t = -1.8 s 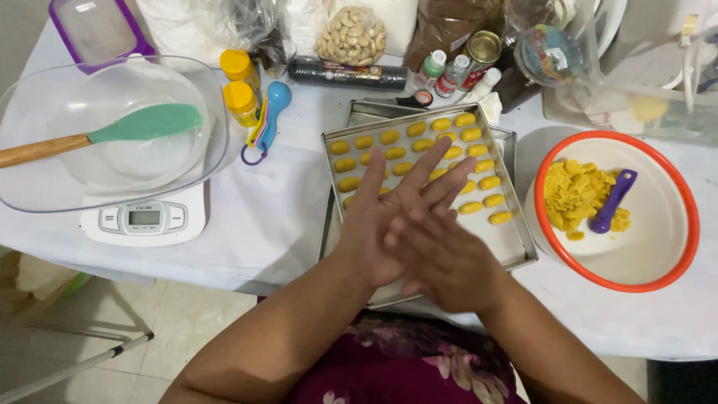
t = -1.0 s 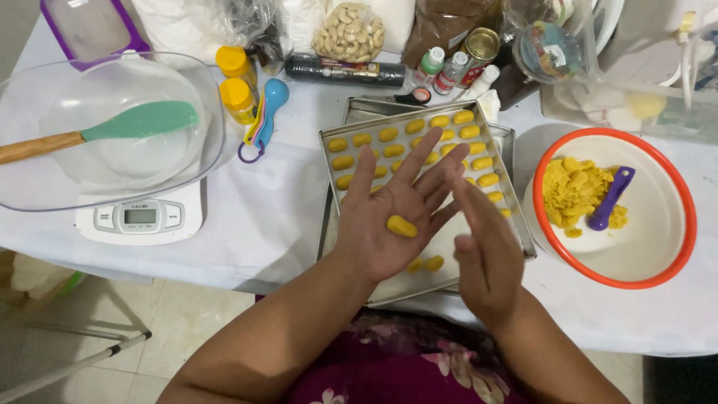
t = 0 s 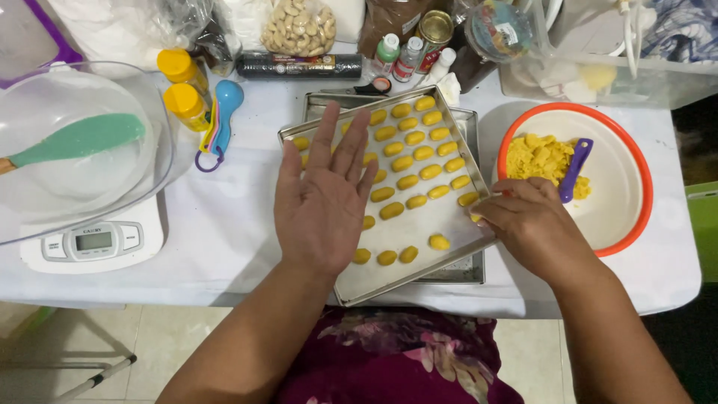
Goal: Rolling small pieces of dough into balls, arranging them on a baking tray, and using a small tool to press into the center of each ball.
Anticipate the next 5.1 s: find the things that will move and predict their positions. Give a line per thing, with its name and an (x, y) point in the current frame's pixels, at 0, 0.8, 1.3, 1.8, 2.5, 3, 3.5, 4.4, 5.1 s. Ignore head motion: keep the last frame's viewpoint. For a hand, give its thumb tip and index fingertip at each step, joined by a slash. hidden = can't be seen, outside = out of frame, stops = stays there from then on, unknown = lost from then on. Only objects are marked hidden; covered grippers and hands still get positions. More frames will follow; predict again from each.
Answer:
yellow dough piece: (439, 241) (439, 241) (434, 238) hidden hidden hidden hidden hidden (379, 215)
left hand: (288, 144)/(333, 104) (298, 143)/(339, 104) (316, 147)/(355, 111) (423, 214)/(443, 164) (354, 162)/(414, 127) (350, 139)/(420, 124) (352, 227)/(389, 158) (342, 135)/(417, 125) (329, 138)/(401, 111)
right hand: (483, 223)/(473, 209) (486, 215)/(471, 209) (438, 243)/(424, 232) (369, 290)/(335, 214) (348, 312)/(303, 219) (377, 219)/(362, 118) (347, 280)/(304, 191) (407, 189)/(392, 97) (380, 231)/(373, 197)

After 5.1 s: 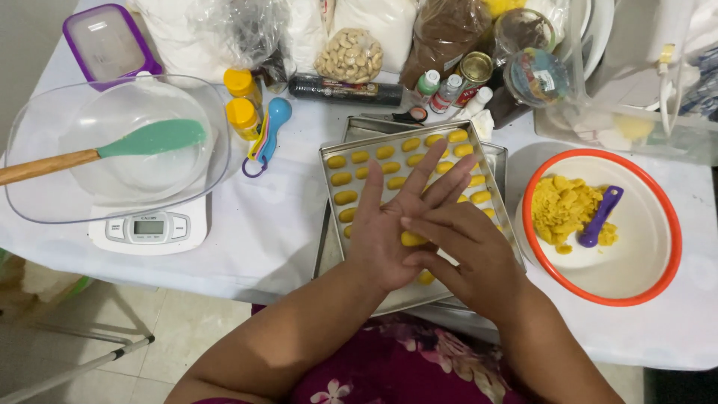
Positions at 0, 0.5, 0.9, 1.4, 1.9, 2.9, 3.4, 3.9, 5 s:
yellow dough piece: (413, 238) (421, 247) (524, 237) (496, 265) (499, 265) (507, 263) stops
yellow dough piece: (426, 276) (426, 276) (426, 276) (426, 276) (426, 276) (397, 241) hidden hidden hidden
left hand: (374, 161)/(443, 143) (384, 167)/(452, 150) (343, 151)/(406, 123) (344, 148)/(401, 121) (342, 146)/(394, 117) (396, 169)/(444, 157) (406, 215)/(434, 167) (362, 238)/(372, 179) (396, 170)/(427, 146)
right hand: (411, 253)/(409, 220) (422, 253)/(414, 237) (518, 249)/(518, 228) (505, 264)/(511, 274) (520, 268)/(511, 260) (410, 241)/(404, 230) (369, 270)/(355, 184) (403, 205)/(395, 113) (393, 199)/(382, 131)

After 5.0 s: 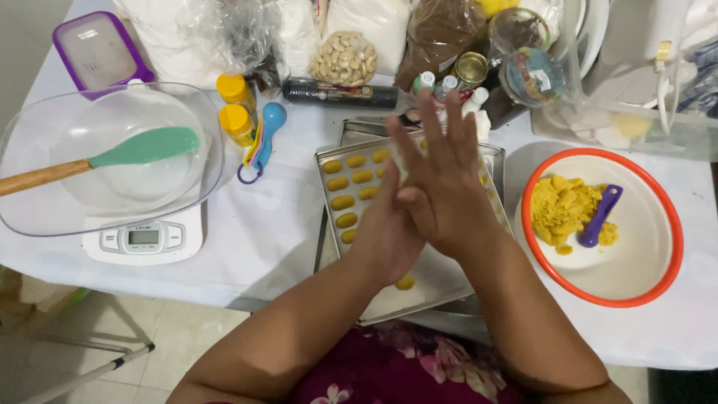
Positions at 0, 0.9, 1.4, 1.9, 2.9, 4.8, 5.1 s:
yellow dough piece: hidden hidden (396, 234) (394, 241) (465, 243) hidden hidden
left hand: (395, 176)/(426, 152) (383, 164)/(439, 151) (354, 158)/(423, 134) (359, 163)/(423, 134) (298, 144)/(349, 109) (402, 226)/(417, 165) (384, 167)/(441, 145)
right hand: (393, 207)/(381, 138) (391, 217)/(383, 155) (410, 235)/(404, 207) (401, 252)/(393, 227) (473, 248)/(462, 233) (379, 279)/(358, 194) (386, 258)/(375, 165)

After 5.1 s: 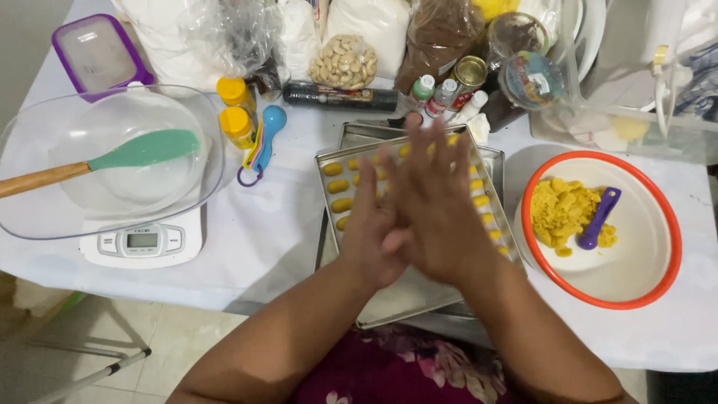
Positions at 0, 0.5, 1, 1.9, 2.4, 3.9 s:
left hand: (383, 166)/(439, 144) (414, 232)/(427, 165) (374, 160)/(429, 144) (389, 185)/(433, 152) (354, 153)/(423, 141) (343, 161)/(398, 130)
right hand: (385, 257)/(375, 163) (369, 286)/(330, 202) (385, 233)/(374, 148) (361, 282)/(327, 203) (436, 260)/(402, 184) (390, 246)/(382, 218)

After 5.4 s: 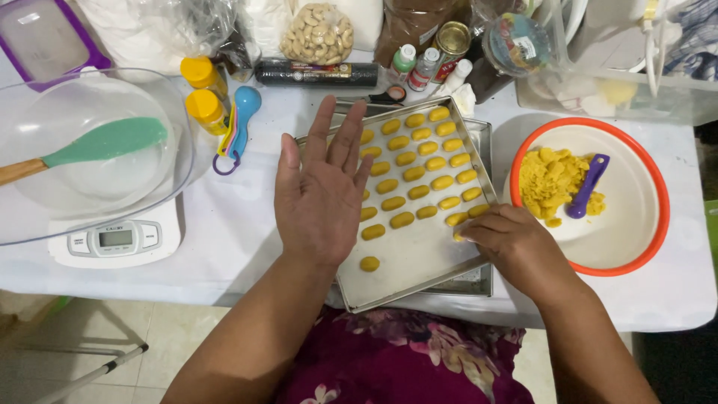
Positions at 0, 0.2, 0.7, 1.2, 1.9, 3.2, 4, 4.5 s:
yellow dough piece: (369, 264) (369, 264) (376, 229) hidden hidden hidden hidden (371, 213)
left hand: (287, 139)/(333, 99) (287, 136)/(331, 96) (338, 149)/(371, 125) (343, 138)/(421, 115) (353, 137)/(426, 118) (378, 144)/(432, 121) (341, 135)/(413, 121) (347, 137)/(415, 121)
right hand: (469, 237)/(459, 230) (439, 249)/(422, 237) (376, 242)/(374, 224) (364, 237)/(345, 157) (388, 200)/(379, 101) (396, 216)/(369, 118) (391, 278)/(368, 226) (392, 270)/(379, 219)

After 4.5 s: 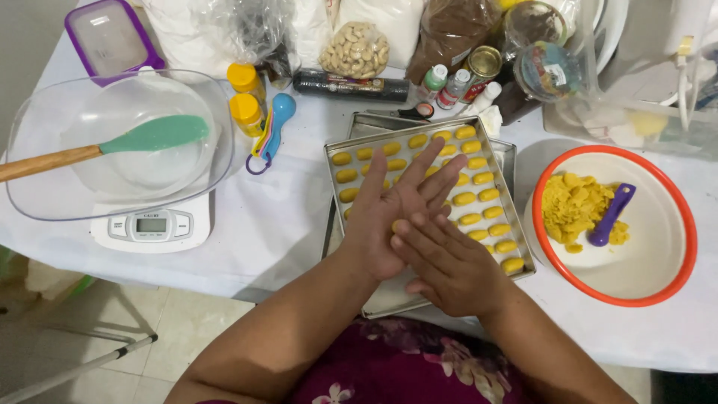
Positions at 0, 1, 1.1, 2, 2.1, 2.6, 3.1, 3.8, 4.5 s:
yellow dough piece: (396, 226) (508, 224) (500, 234) hidden hidden hidden hidden hidden hidden
purple measuring spoon: (610, 214) (610, 214) (610, 214) (610, 214) (610, 214) (612, 215) (607, 221) (539, 234) (411, 234)
rough lump of yellow dough: hidden hidden hidden hidden hidden hidden hidden (617, 231) (602, 230)
left hand: (381, 152)/(445, 142) (342, 154)/(388, 124) (334, 151)/(378, 121) (301, 146)/(340, 113) (301, 145)/(339, 112) (333, 150)/(357, 121) (368, 164)/(387, 141) (491, 232)/(497, 205) (422, 220)/(436, 219)
right hand: (412, 283)/(403, 232) (507, 238)/(506, 212) (512, 257)/(503, 237) (625, 227)/(600, 212) (653, 215)/(624, 194) (589, 226)/(597, 200) (619, 219)/(594, 205) (514, 248)/(507, 236) (599, 246)/(617, 230)

